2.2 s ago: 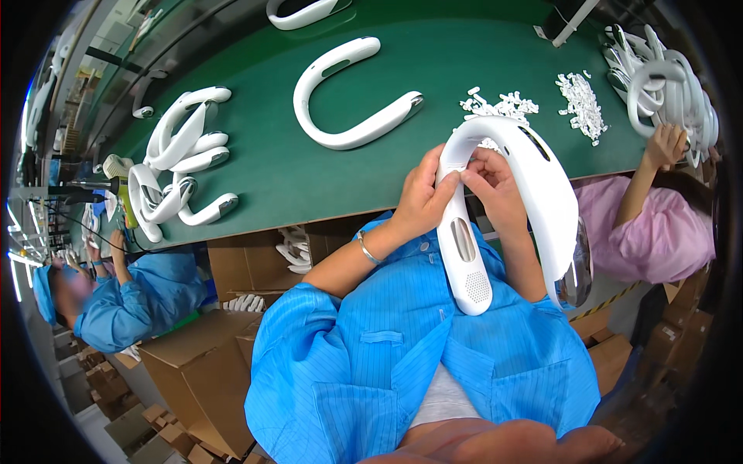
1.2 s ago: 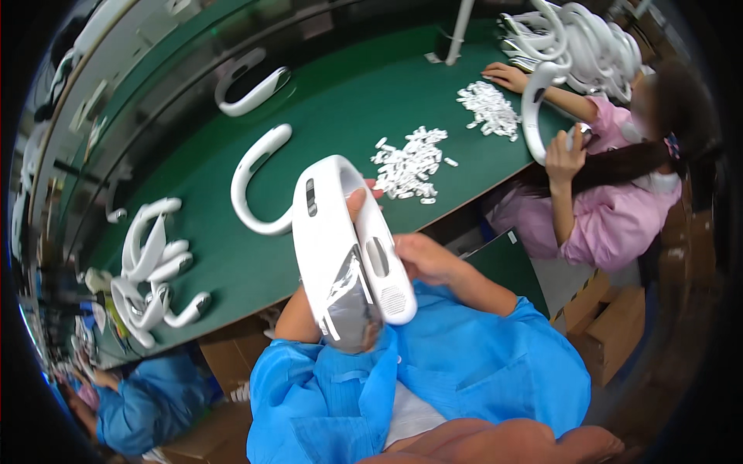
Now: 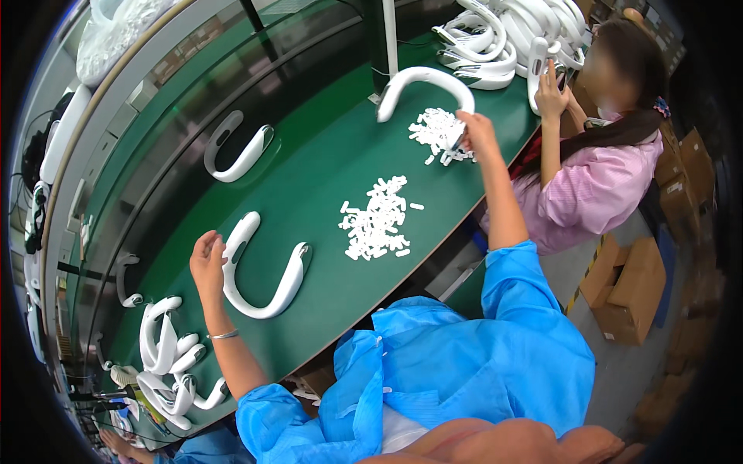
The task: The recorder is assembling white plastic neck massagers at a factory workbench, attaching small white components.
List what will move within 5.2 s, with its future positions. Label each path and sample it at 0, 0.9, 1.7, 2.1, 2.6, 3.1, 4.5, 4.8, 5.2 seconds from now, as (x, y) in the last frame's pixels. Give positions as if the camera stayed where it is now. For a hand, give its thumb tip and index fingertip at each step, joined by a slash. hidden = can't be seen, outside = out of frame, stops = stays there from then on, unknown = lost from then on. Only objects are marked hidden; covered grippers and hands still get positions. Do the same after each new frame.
white U-shaped neck massager: (215, 169) (235, 154) (192, 216) (209, 209) (266, 220) (301, 225) (355, 208) (325, 243) (379, 136)
small white plastic cap: hidden hidden hidden (379, 177) (344, 201) hidden hidden hidden hidden
left hand: (218, 240)/(215, 232) (247, 139)/(239, 153) (199, 211)/(199, 207) (219, 213)/(229, 208) (272, 226)/(286, 222) (341, 244)/(339, 226) (349, 252)/(343, 233) (333, 238)/(337, 228) (322, 206)/(308, 185)
right hand: (459, 111)/(459, 122) (485, 109)/(483, 125) (390, 182)/(381, 179) (382, 168)/(379, 169) (352, 194)/(346, 193) (350, 231)/(343, 229) (367, 232)/(359, 223) (366, 268)/(354, 261) (418, 210)/(409, 198)

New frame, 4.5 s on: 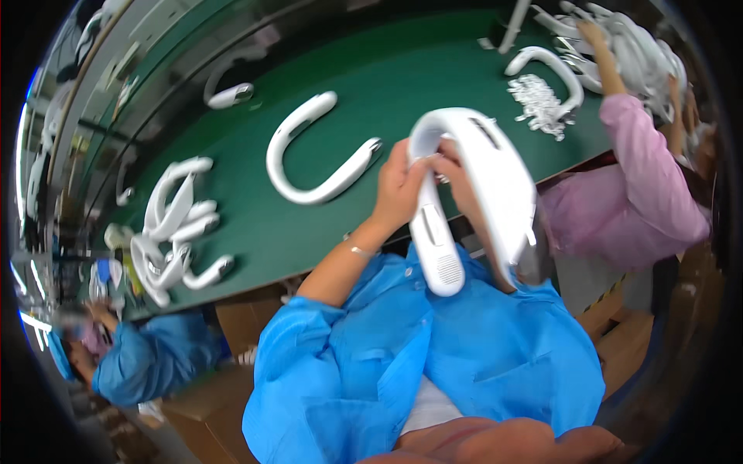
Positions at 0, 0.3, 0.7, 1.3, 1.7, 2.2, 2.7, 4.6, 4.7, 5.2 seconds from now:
white U-shaped neck massager: (453, 122) (403, 146) (493, 70) (550, 53) (541, 44) (542, 38) hidden hidden hidden hidden
white U-shaped neck massager: (210, 93) (210, 93) (210, 93) (210, 93) (245, 53) (269, 38) (292, 29) (407, 135) (416, 129) (425, 150)
left hand: (425, 163)/(425, 144) (412, 145)/(418, 138) (413, 110)/(403, 87) (258, 94)/(248, 92) (264, 79)/(250, 78) (265, 65)/(267, 69) (256, 97)/(270, 101) (430, 166)/(427, 153) (432, 173)/(426, 150) (424, 179)/(423, 155)
right hand: (451, 151)/(444, 141) (431, 188)/(417, 179) (502, 153)/(495, 141) (573, 88)/(577, 99) (568, 93)/(576, 94) (547, 137)/(545, 131) (521, 136)/(523, 129) (430, 158)/(430, 158) (431, 161)/(431, 160) (432, 169)/(430, 153)

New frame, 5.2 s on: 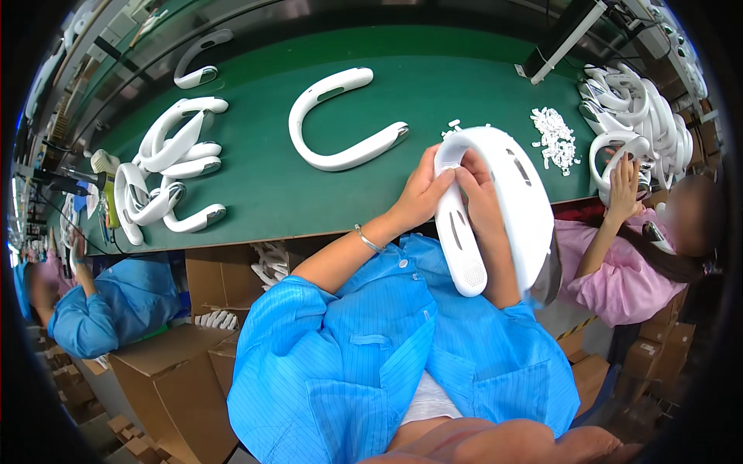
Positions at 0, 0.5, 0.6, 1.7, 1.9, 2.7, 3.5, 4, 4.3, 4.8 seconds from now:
white U-shaped neck massager: (474, 139) (466, 130) (454, 121) (467, 110) (467, 103) (518, 85) (512, 77) stops
white U-shaped neck massager: (180, 72) (180, 72) (180, 72) (180, 72) (180, 72) (180, 72) (260, 33) (277, 31) (331, 25) (460, 71)
small white plastic cap: hidden hidden hidden hidden hidden hidden hidden hidden (491, 123) (433, 127)
left hand: (449, 171)/(452, 150) (447, 161)/(451, 146) (440, 152)/(445, 140) (478, 159)/(481, 161) (483, 150)/(487, 151) (487, 165)/(499, 150) (268, 30)/(257, 32) (282, 36)/(280, 40) (334, 38)/(342, 47) (436, 140)/(436, 119)
right hand: (460, 164)/(460, 150) (453, 162)/(447, 150) (446, 156)/(438, 147) (483, 172)/(475, 157) (505, 185)/(508, 166) (527, 136)/(516, 143) (542, 123)/(532, 132) (487, 135)/(484, 131) (495, 127)/(499, 128) (442, 129)/(437, 129)

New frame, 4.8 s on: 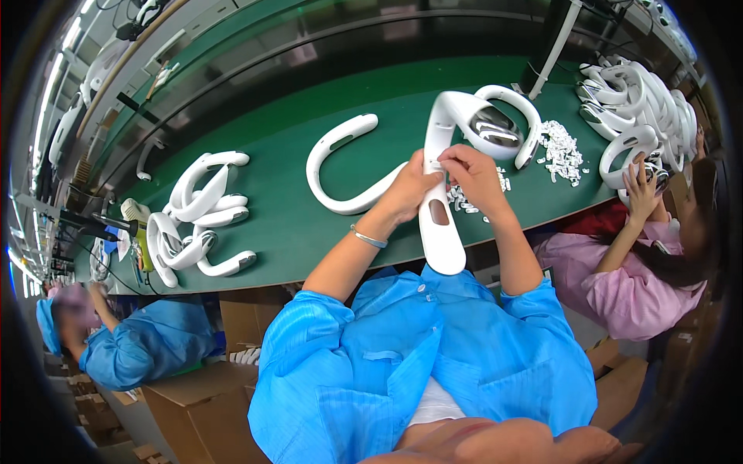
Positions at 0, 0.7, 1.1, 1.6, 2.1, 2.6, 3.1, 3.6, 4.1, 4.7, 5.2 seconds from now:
white U-shaped neck massager: (447, 114) (465, 168) (459, 138) (464, 119) (532, 78) (529, 89) stops
white U-shaped neck massager: (315, 186) (315, 186) (315, 186) (315, 186) (315, 186) (314, 187) (311, 186) (392, 161) (424, 150) (417, 166) (431, 159)
left hand: (443, 175)/(441, 154) (449, 186)/(450, 162) (452, 174)/(462, 170) (455, 150)/(464, 149) (342, 124)/(330, 112) (321, 157)/(301, 148) (318, 170)/(306, 176) (387, 154)/(398, 162) (425, 166)/(426, 157) (411, 164)/(426, 164) (413, 177)/(426, 173)
right hand: (446, 164)/(442, 164) (456, 187)/(455, 167) (467, 172)/(457, 168) (481, 201)/(459, 201) (545, 120)/(548, 127) (552, 115)/(547, 133) (510, 163)/(511, 157) (483, 164)/(484, 161) (439, 195)/(431, 188) (426, 186)/(423, 185) (438, 196)/(440, 181)

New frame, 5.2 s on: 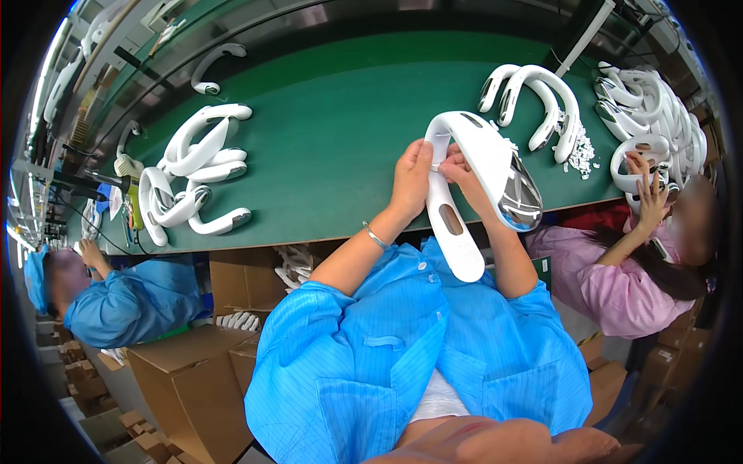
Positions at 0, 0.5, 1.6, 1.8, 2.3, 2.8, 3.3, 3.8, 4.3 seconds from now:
white U-shaped neck massager: (447, 125) (463, 153) (424, 158) (395, 126) (425, 124) (581, 59) (556, 66) stops
white U-shaped neck massager: (196, 78) (196, 78) (196, 78) (196, 78) (196, 78) (196, 78) (196, 78) (269, 39) (292, 33)
small white plastic cap: (437, 167) (442, 182) hidden hidden hidden hidden hidden hidden hidden
left hand: (426, 143)/(438, 141) (438, 161)/(452, 161) (434, 170)/(444, 162) (419, 158)/(433, 155) (443, 149)/(445, 140) (411, 125)/(409, 117) (351, 119)/(351, 112) (271, 43)/(260, 47) (284, 46)/(284, 50)
right hand: (448, 166)/(452, 151) (453, 181)/(454, 158) (456, 169)/(452, 154) (468, 169)/(457, 165) (445, 216)/(423, 205) (568, 107)/(565, 111) (572, 101)/(576, 122) (534, 155)/(536, 144) (499, 153)/(497, 145)

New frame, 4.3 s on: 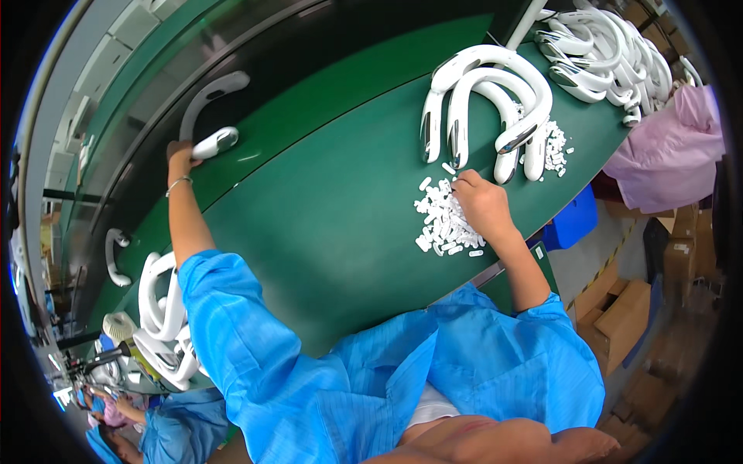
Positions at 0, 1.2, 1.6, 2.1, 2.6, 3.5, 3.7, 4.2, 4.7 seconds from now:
white U-shaped neck massager: (188, 137) (449, 418) (465, 453) (453, 432) (423, 342) outside outside (542, 436) (681, 188)
left hand: (191, 142)/(194, 144) (420, 230)/(404, 193) (433, 237)/(422, 204) (416, 218)/(431, 213) (379, 194)/(394, 193) (421, 270)/(419, 239) (425, 260)/(429, 234) (443, 234)/(442, 216) (390, 172)/(376, 149)
right hand: (463, 193)/(459, 185) (425, 222)/(422, 216) (437, 229)/(438, 205) (424, 221)/(417, 213) (394, 195)/(388, 196) (429, 231)/(413, 210) (435, 222)/(420, 206) (444, 285)/(423, 262) (562, 137)/(561, 121)

